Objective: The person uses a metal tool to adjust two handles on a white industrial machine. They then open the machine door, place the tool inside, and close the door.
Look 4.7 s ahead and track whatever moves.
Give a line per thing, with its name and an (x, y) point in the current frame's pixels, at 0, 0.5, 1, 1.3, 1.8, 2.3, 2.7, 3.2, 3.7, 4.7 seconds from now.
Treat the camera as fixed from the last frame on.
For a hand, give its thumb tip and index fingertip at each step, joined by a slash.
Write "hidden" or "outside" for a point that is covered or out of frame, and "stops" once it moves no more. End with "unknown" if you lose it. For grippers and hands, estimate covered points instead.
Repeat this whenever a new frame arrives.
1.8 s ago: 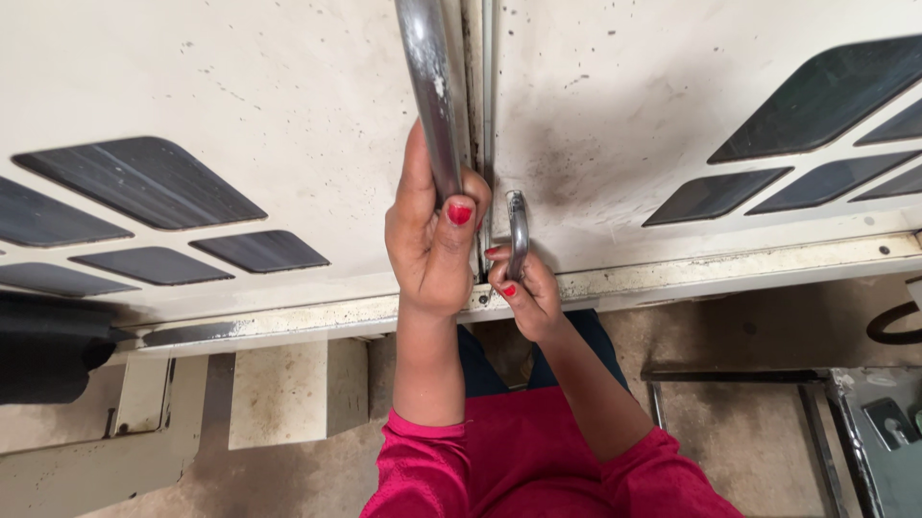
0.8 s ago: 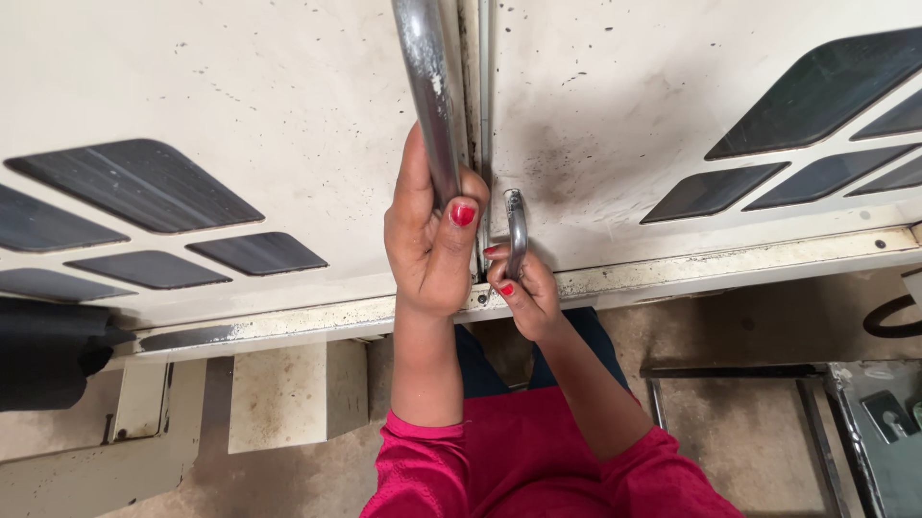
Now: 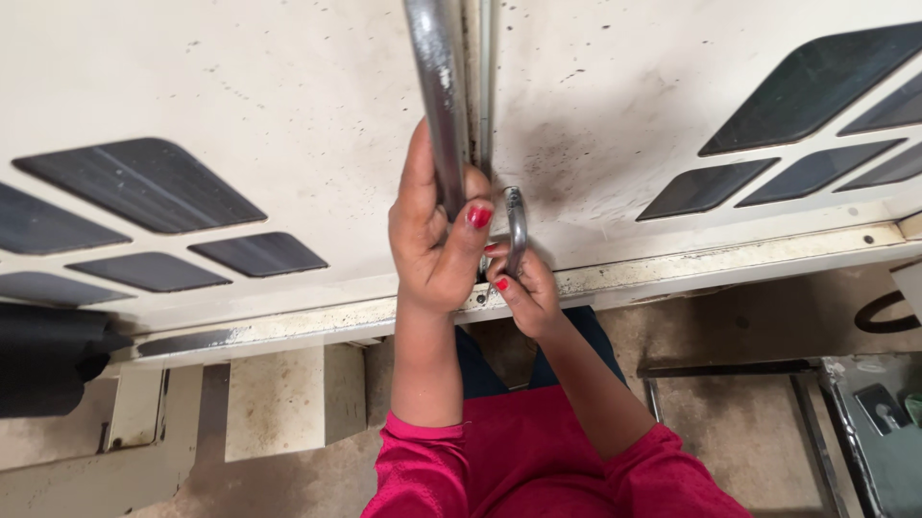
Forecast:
left hand: (483, 201)/(432, 120) (480, 207)/(422, 123) (475, 207)/(418, 117) (476, 206)/(413, 120) (480, 206)/(418, 116) (487, 198)/(430, 116) (493, 196)/(439, 113) stops

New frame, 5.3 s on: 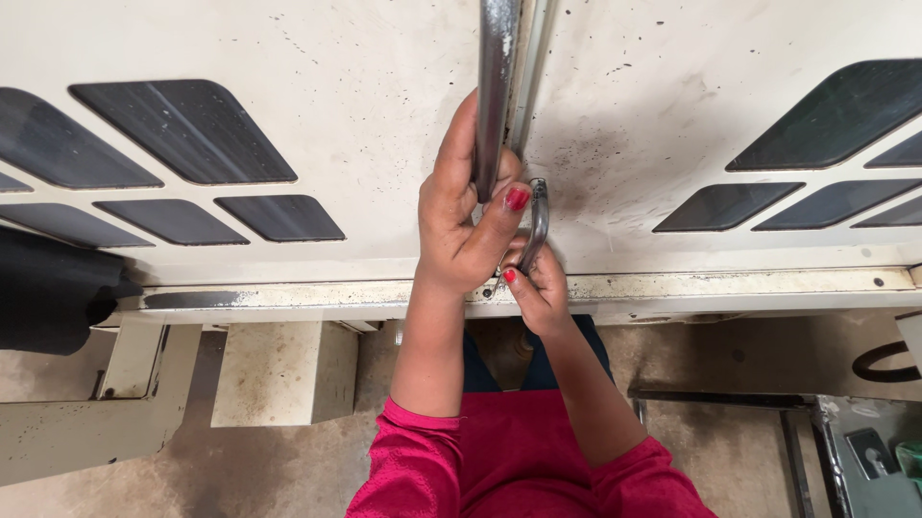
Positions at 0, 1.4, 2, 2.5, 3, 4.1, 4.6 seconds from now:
white sliding machine door with long handle: (291, 127) (294, 132) (294, 134) (295, 130) (297, 126) (303, 109) (314, 107)
left hand: (523, 185)/(478, 98) (528, 185)/(483, 92) (526, 197)/(488, 100) (518, 211)/(487, 97) (520, 198)/(479, 104) (520, 231)/(488, 132) (526, 233)/(491, 161)
right hand: (509, 272)/(510, 242) (514, 273)/(515, 241) (519, 277)/(521, 237) (520, 278)/(522, 239) (514, 281)/(511, 247) (516, 299)/(509, 272) (527, 291)/(498, 258)

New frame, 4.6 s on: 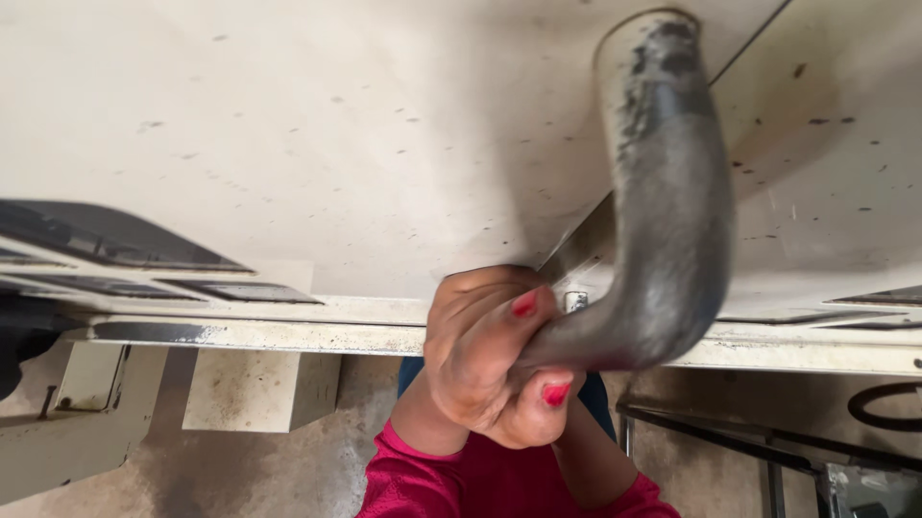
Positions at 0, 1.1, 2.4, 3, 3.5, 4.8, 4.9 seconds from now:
left hand: (560, 371)/(526, 293) (567, 375)/(526, 291) (565, 382)/(529, 298) (565, 386)/(529, 298) (563, 384)/(526, 297) (568, 391)/(527, 300) (568, 391)/(527, 300)
right hand: (540, 378)/(510, 337) (591, 348)/(543, 346) (599, 322)/(552, 322) (599, 340)/(567, 332) (600, 343)/(551, 336) (592, 363)/(552, 354) (591, 365)/(554, 354)

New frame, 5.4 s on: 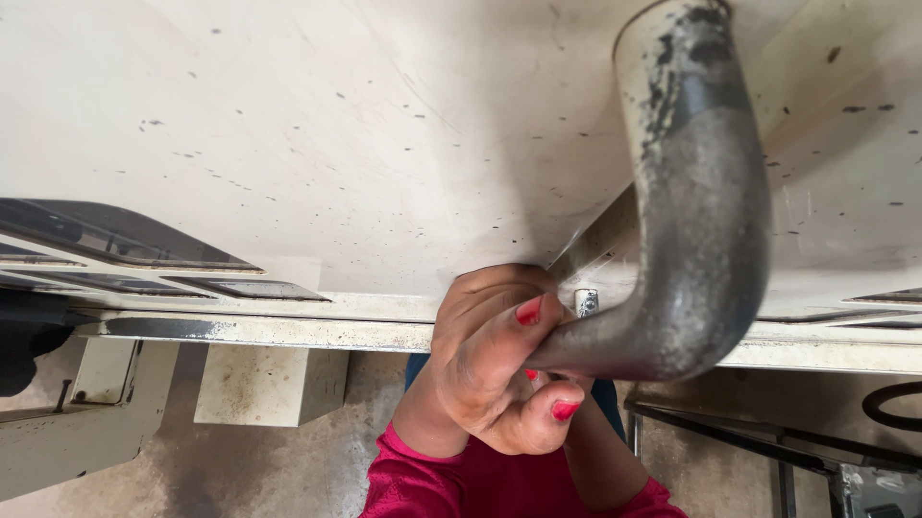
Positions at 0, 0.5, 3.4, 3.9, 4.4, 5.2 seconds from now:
white sliding machine door with long handle: (285, 193) (280, 193) hidden hidden hidden outside
white sliding machine door with short handle: (821, 224) (811, 228) hidden outside outside hidden
steel rod: hidden hidden hidden hidden outside (566, 422)
steel rod: hidden hidden hidden hidden outside (591, 412)
right hand: (586, 372)/(549, 353) (519, 370)/(514, 340) outside outside outside (603, 441)/(595, 394)

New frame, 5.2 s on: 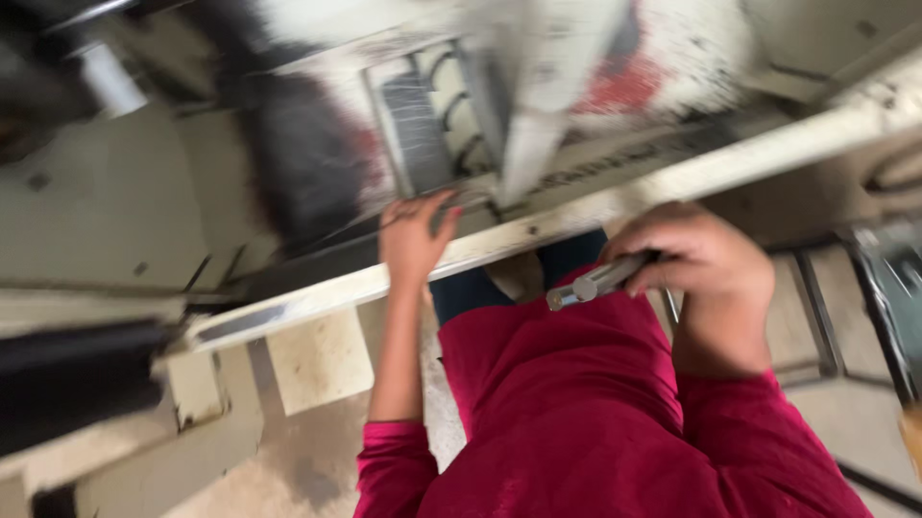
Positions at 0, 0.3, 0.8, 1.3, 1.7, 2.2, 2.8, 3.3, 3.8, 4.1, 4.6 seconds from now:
steel rod: (594, 289) (507, 271) (431, 215) (303, 233) (305, 256) (310, 254) (312, 254) (311, 252) (307, 251) (296, 256) (498, 202)
steel rod: (612, 273) (519, 248) (415, 181) (370, 161) (321, 139) (259, 112) (182, 78) (168, 95) (200, 117) (314, 192) (534, 150)
steel rod: hidden hidden hidden hidden hidden (136, 1) outside (114, 2) outside hidden hidden
left hand: (457, 211)/(449, 194) (468, 212)/(451, 190) (370, 207)/(417, 163) (250, 224)/(282, 192) (317, 242)/(313, 256) (311, 243)/(311, 250) (313, 240)/(314, 251) (314, 240)/(312, 247) (315, 241)/(310, 247) (307, 228)/(308, 245) (529, 186)/(534, 185)
right hand: (629, 293)/(611, 257) (545, 268)/(522, 246) (440, 205)/(413, 196) (373, 186)/(372, 182) (192, 38)/(208, 54) outside outside outside outside (252, 92)/(229, 124) (569, 170)/(494, 164)

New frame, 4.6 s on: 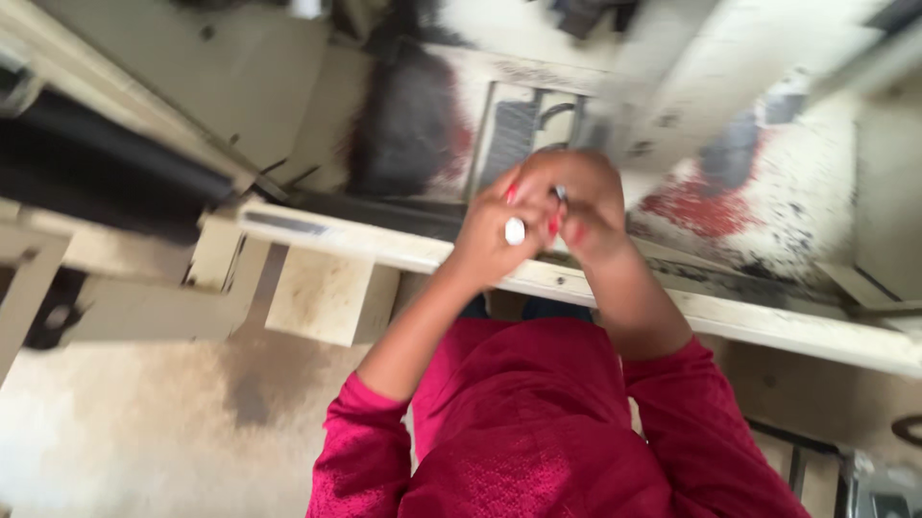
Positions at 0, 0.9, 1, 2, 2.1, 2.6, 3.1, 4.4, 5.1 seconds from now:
steel rod: (514, 232) (797, 145) (803, 136) (725, 150) (701, 171) (658, 259) (636, 278) (631, 278) (642, 279)
steel rod: (559, 197) (748, 249) (752, 243) (757, 243) (760, 242) (774, 249) (799, 234) hidden hidden
steel rod: hidden outside outside (729, 135) (714, 149) hidden hidden hidden hidden
left hand: (548, 232)/(553, 235) (868, 109)/(851, 101) (884, 92)/(856, 88) (708, 82)/(715, 106) (718, 115)/(722, 131) (691, 290)/(701, 277) (672, 304)/(683, 298) stops
right hand: (576, 227)/(522, 193) (750, 256)/(765, 261) (747, 256)/(762, 263) (749, 260)/(759, 262) (755, 261)/(764, 260) (769, 259)/(784, 250) (785, 238)/(819, 221) outside (802, 62)/(833, 27)

